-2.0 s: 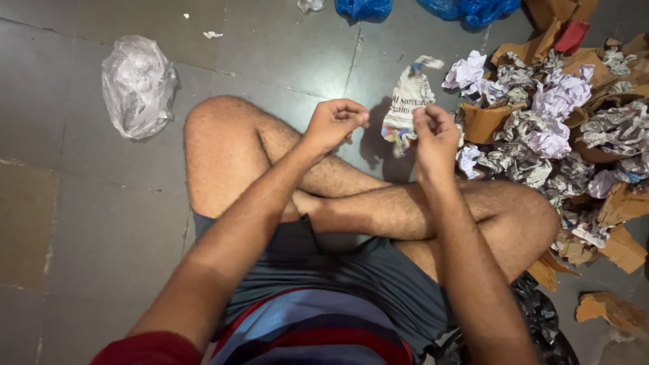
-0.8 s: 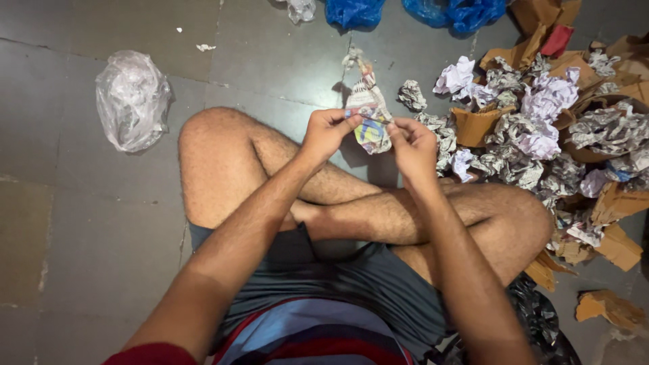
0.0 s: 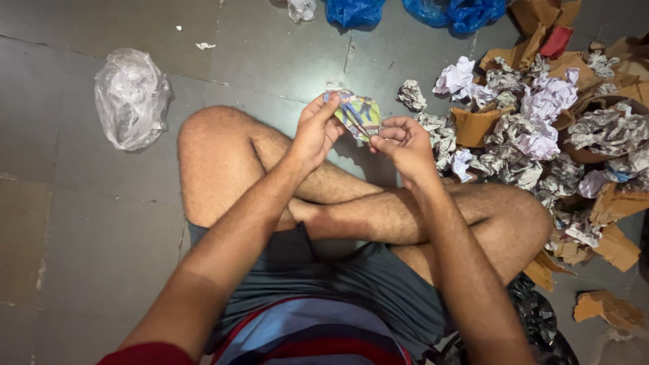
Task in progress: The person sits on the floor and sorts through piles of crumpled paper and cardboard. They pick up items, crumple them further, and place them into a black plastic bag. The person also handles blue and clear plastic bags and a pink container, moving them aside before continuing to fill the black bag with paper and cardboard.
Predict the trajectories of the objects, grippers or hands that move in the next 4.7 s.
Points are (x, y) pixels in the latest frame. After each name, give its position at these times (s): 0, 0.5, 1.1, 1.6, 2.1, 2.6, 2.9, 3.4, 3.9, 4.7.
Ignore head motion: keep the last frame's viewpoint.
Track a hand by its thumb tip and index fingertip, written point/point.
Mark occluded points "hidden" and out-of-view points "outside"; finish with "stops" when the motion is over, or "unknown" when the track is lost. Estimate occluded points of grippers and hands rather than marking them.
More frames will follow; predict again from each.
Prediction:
printed newspaper piece: (357, 115) (363, 145) (396, 124) (351, 148) (359, 152) (364, 141) (387, 137) (361, 143) hidden hidden
left hand: (335, 97)/(346, 97) (367, 128)/(374, 128) (337, 94)/(338, 89) (349, 124)/(364, 130) (362, 126)/(375, 139) (359, 136)/(366, 120) (363, 125)/(373, 122) (365, 109)/(374, 134) (422, 135)/(419, 114) (365, 97)/(394, 107)
right hand: (376, 140)/(382, 125) (378, 136)/(377, 124) (409, 118)/(412, 113) (346, 174)/(378, 112) (386, 142)/(379, 123) (352, 160)/(363, 124) (398, 131)/(395, 121) (350, 172)/(365, 134) (442, 110)/(398, 113) (364, 158)/(373, 121)

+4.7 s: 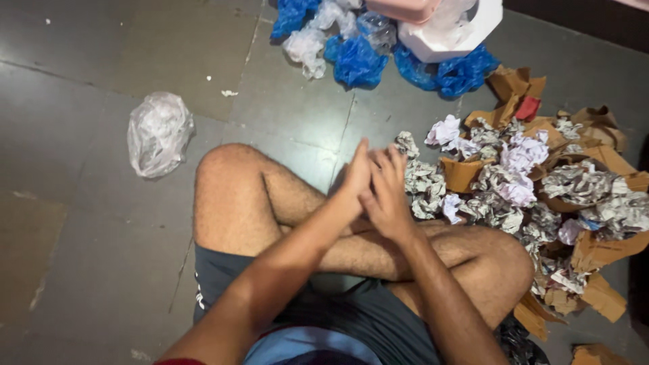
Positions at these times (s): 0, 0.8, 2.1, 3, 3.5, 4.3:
printed newspaper piece: hidden hidden outside (631, 165) hidden hidden
left hand: (363, 143)/(388, 153) (399, 179)/(386, 142) (322, 127)/(324, 129) (323, 128)/(324, 131) (321, 129)/(323, 131) (221, 89)/(214, 84)
right hand: (361, 193)/(370, 162) (445, 160)/(441, 185) outside (636, 171)/outside outside (427, 170)/(429, 172)

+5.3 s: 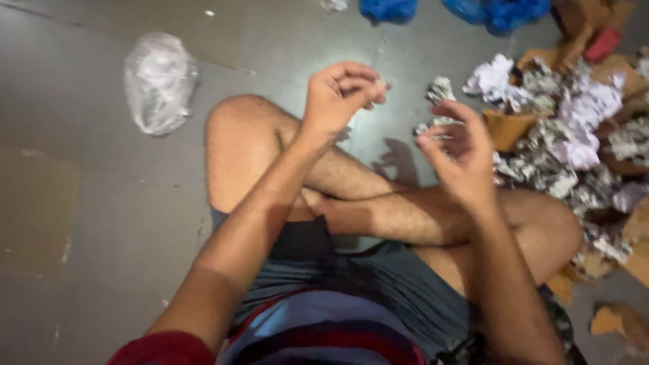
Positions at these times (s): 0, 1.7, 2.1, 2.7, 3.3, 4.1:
tiny white bit: (209, 13) (209, 13) (219, 15) (386, 68) (394, 137) hidden
left hand: (375, 90)/(372, 79) (203, 14)/(205, 6) (218, 19)/(215, 15) (375, 70)/(381, 78) (392, 139)/(392, 141) (339, 90)/(341, 101)

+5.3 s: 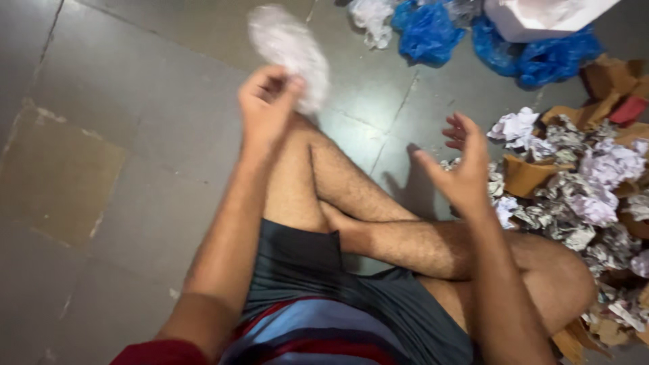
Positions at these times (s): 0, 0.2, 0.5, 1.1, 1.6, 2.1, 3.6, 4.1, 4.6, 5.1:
clear plastic bag: (291, 56) (413, 140) (432, 157) (446, 152) (431, 154) (421, 158) (521, 153) (502, 199) (531, 208) (542, 185)
left hand: (296, 89)/(289, 81) (394, 138)/(392, 129) (421, 185)/(416, 132) (412, 166)/(407, 144) (409, 155)/(408, 137) (368, 117)/(369, 123) (427, 147)/(427, 144) (430, 301)/(434, 286) (440, 168)/(417, 120) (451, 253)/(433, 199)
right hand: (421, 154)/(454, 116) (401, 170)/(437, 129) (438, 150)/(431, 141) (476, 138)/(452, 128) (419, 150)/(424, 141) (452, 151)/(452, 141) (546, 179)/(556, 111) (537, 141)/(497, 123) (590, 164)/(474, 120) (602, 166)/(526, 93)

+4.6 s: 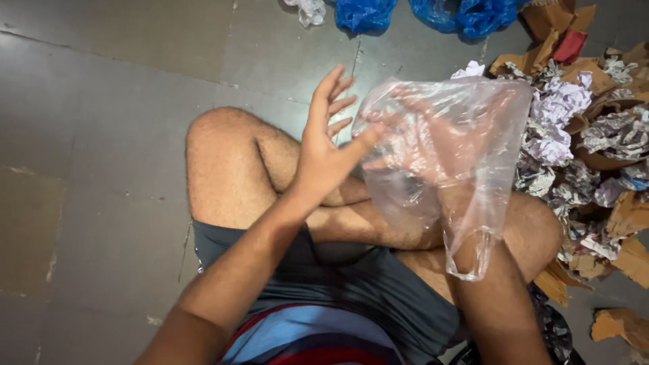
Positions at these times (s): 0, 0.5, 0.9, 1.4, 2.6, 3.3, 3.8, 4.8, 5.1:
clear plastic bag: (446, 157) (453, 134) (477, 136) (449, 170) (422, 110) (363, 139) (379, 135) (412, 109) (376, 106)
left hand: (373, 137)/(343, 93) (408, 219)/(383, 170) (418, 196)/(380, 143) (401, 288)/(401, 286) (346, 104)/(331, 82) (351, 103)/(360, 110) (345, 89)/(357, 101) (356, 92)/(365, 98) (364, 101)/(388, 110)
right hand: (510, 106)/(404, 84) (520, 105)/(442, 47) (516, 110)/(467, 58) (448, 93)/(442, 85) (401, 107)/(425, 82) (420, 108)/(429, 71) (370, 126)/(374, 113) (412, 111)/(401, 100) (369, 125)/(370, 115)

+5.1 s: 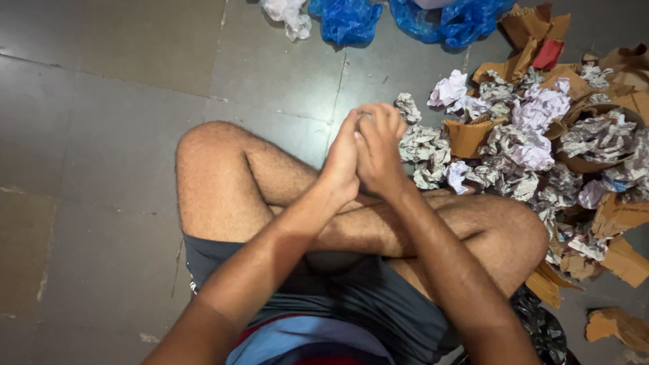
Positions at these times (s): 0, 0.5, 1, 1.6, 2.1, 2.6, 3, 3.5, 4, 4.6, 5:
clear plastic bag: (365, 118) hidden hidden (352, 79) outside outside outside outside outside outside outside
crumpled blue plastic bag: (347, 21) (347, 21) (347, 21) (347, 21) (347, 21) (347, 21) (347, 21) (347, 21) (347, 21) (320, 44) (263, 84)
crumpled white plastic bag: (287, 15) (287, 15) (287, 15) (287, 15) (287, 15) (287, 15) (287, 15) (287, 15) (287, 15) (276, 38) (221, 87)
large blue plastic bag: (451, 22) (451, 22) (451, 22) (451, 22) (451, 22) (451, 22) (451, 22) (451, 22) (451, 22) (388, 27) (317, 51)
crumpled transparent wrapper: hidden hidden hidden outside outside outside outside outside outside outside (260, 39)
left hand: (354, 113)/(379, 119) (345, 122)/(362, 123) (323, 101)/(351, 100) (303, 91)/(313, 101) (309, 91)/(316, 102) (313, 88)/(319, 100) (315, 86)/(320, 98) (289, 65)/(295, 73) outside outside (241, 24)/outside
right hand: (359, 136)/(360, 127) (344, 142)/(339, 112) (389, 118)/(379, 141) (360, 81)/(365, 67) outside (317, 5)/outside (289, 6)/outside (433, 6)/outside outside outside (321, 7)/outside

